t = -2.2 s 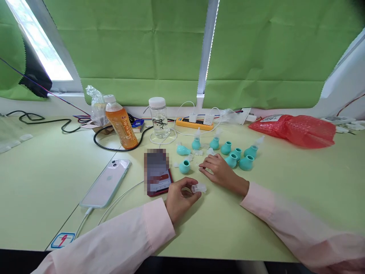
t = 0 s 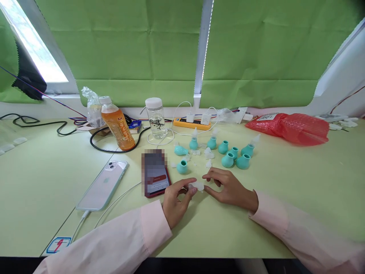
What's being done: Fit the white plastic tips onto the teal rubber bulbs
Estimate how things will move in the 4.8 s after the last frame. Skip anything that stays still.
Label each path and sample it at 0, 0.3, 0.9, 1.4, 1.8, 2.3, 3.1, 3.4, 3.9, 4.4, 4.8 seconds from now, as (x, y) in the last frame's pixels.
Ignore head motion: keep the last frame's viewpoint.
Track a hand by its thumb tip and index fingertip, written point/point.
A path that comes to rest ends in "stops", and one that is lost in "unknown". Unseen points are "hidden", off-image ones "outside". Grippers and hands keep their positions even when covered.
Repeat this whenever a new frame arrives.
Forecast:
teal rubber bulb: (228, 161) (228, 159) (225, 176) (217, 189) (214, 193) (214, 197) (188, 212) (190, 203) (191, 200) (191, 203) (209, 168)
clear plastic connector tube: (197, 186) (196, 186) (197, 189) (199, 190) (199, 190) (199, 195) (197, 192) (202, 193) (204, 196) (203, 197) (220, 157)
white plastic tip: hidden (209, 176) (209, 176) (209, 176) (209, 176) (209, 176) (209, 177) (211, 187) (212, 193) (210, 195) (225, 151)
left hand: (196, 188)/(197, 181) (197, 189)/(197, 183) (199, 191)/(196, 186) (202, 194)/(199, 188) (204, 194)/(201, 189) (206, 201)/(207, 194) (202, 194)/(192, 189) (208, 202)/(202, 192) (207, 205)/(207, 195) (208, 206)/(209, 198) (201, 201)/(201, 178)
right hand: (206, 183)/(203, 176) (225, 157)/(223, 150) (224, 179)/(229, 175) (209, 192)/(211, 186) (214, 191)/(207, 189) (209, 207)/(206, 200) (212, 180)/(210, 177) (216, 194)/(211, 186) (218, 201)/(211, 198) (216, 203)/(211, 199) (226, 146)/(227, 151)

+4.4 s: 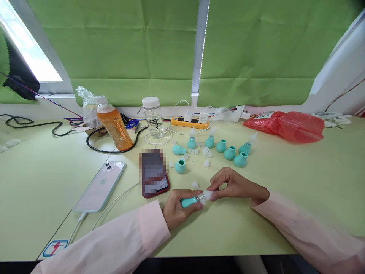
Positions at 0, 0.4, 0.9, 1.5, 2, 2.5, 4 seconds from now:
teal rubber bulb: (189, 202) (207, 168) (221, 154) (220, 155) stops
clear plastic connector tube: (201, 197) (218, 156) (224, 145) (223, 148) stops
white plastic tip: (208, 195) (222, 150) (225, 141) (224, 143) stops
clear plastic connector tube: hidden hidden hidden hidden hidden (198, 189) (208, 188)
left hand: (206, 206)/(207, 197) (199, 201)/(199, 177) (198, 207)/(205, 193) (193, 196)/(198, 196) (191, 199)/(199, 188) (197, 196)/(197, 182) (201, 196)/(201, 183)
right hand: (214, 202)/(209, 199) (224, 145)/(224, 150) (223, 137)/(226, 140) (206, 152)/(201, 144) (191, 159)/(190, 156) (199, 188)/(197, 195) (216, 187)/(212, 187)

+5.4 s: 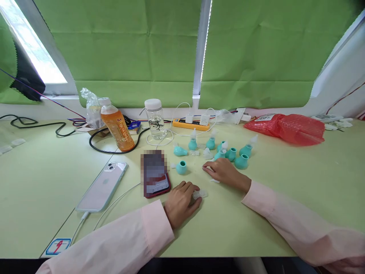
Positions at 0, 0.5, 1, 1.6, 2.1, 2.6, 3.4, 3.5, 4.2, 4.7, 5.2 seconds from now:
right hand: (204, 169)/(204, 169) (205, 193)/(197, 189) (205, 193)/(197, 188) (209, 191)/(199, 188) (204, 193)/(200, 189) (206, 195)/(200, 192) (202, 196)/(198, 188) (202, 196)/(197, 188) (202, 196)/(198, 191) (204, 195)/(198, 187) (213, 184)/(207, 183)

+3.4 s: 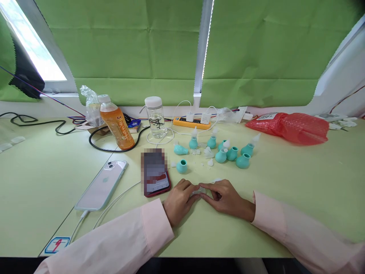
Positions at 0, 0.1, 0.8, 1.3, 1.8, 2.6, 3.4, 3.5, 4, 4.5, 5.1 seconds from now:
teal rubber bulb: (181, 166) (181, 166) (181, 166) (181, 166) (181, 166) (181, 166) (199, 162) (205, 167) (210, 182) (213, 186) (211, 186)
clear plastic connector tube: (200, 191) (200, 191) (200, 193) (199, 192) (198, 192) (193, 179) (186, 178) (186, 177) (194, 179) (197, 184) (196, 186)
small white plastic cone: (217, 180) (217, 180) hidden hidden (215, 181) (204, 167) hidden hidden hidden (204, 170) (204, 170)
left hand: (200, 195)/(200, 191) (199, 195)/(200, 191) (200, 196)/(199, 195) (198, 196)/(200, 189) (198, 196)/(201, 186) (196, 184)/(194, 176) (188, 181)/(181, 183) (189, 180)/(183, 183) (197, 182)/(190, 173) (199, 183)/(196, 182) (199, 190)/(199, 185)
right hand: (203, 195)/(198, 187) (203, 195)/(198, 188) (202, 196)/(198, 191) (204, 194)/(199, 186) (214, 184)/(207, 183) (194, 166)/(189, 157) (199, 170)/(196, 158) (204, 174)/(201, 164) (205, 186)/(205, 177) (209, 185)/(204, 181) (204, 194)/(203, 187)

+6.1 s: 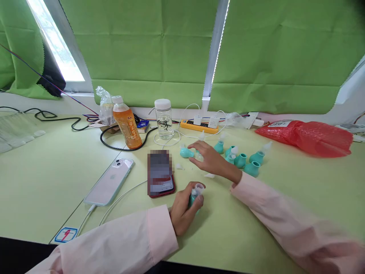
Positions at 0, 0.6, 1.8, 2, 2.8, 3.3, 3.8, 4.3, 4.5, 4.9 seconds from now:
teal rubber bulb: (193, 199) (191, 196) (189, 201) (189, 203) (180, 162) stops
clear plastic connector tube: (198, 189) (198, 188) (199, 193) (198, 193) (179, 154) stops
white plastic tip: (179, 167) hidden (205, 189) (205, 189) (177, 147) (181, 150) stops
clear plastic connector tube: (202, 156) (202, 156) (202, 156) (202, 156) (202, 156) (202, 156) (203, 169) (204, 186) (202, 193) (204, 194)
left hand: (203, 196)/(206, 192) (204, 192)/(204, 193) (204, 197)/(205, 192) (203, 196)/(204, 188) (203, 198)/(203, 182) (204, 200)/(205, 183) (197, 196)/(203, 189) (203, 191)/(204, 185) (201, 197)/(204, 194) (205, 198)/(204, 194)
right hand: (190, 158)/(188, 148) (178, 165)/(176, 161) (211, 191)/(203, 193) (203, 190)/(198, 192) (175, 147)/(183, 154) (201, 144)/(197, 145) (204, 160)/(198, 158) (206, 183)/(202, 178) (202, 170)/(195, 163) (203, 175)/(201, 179)

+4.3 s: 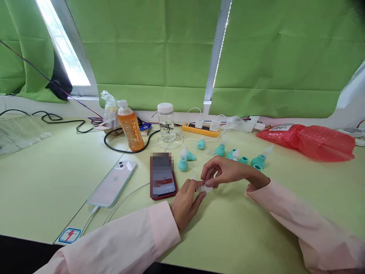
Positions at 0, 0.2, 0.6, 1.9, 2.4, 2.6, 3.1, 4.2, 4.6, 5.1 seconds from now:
teal rubber bulb: (254, 172) (254, 172) (254, 172) (254, 172) (254, 172) (254, 172) (256, 172) (218, 193) (215, 195) (219, 200)
clear plastic connector tube: (206, 188) (204, 196) (206, 197) (207, 195) (205, 196) (209, 198) (206, 192) (205, 190) (205, 194) (209, 199)
left hand: (205, 194)/(206, 187) (203, 200)/(206, 197) (207, 201)/(206, 197) (206, 199)/(207, 197) (206, 200)/(207, 194) (207, 201)/(206, 199) (205, 198)/(208, 187) (208, 196)/(207, 187) (211, 200)/(207, 198) (210, 205)/(212, 202)
right hand: (208, 185)/(204, 181) (204, 173)/(197, 166) (205, 177)/(203, 182) (210, 198)/(203, 189) (210, 201)/(206, 201) (228, 185)/(225, 188) (249, 173)/(256, 166) (213, 194)/(207, 189) (218, 192)/(213, 194) (217, 204)/(219, 206)

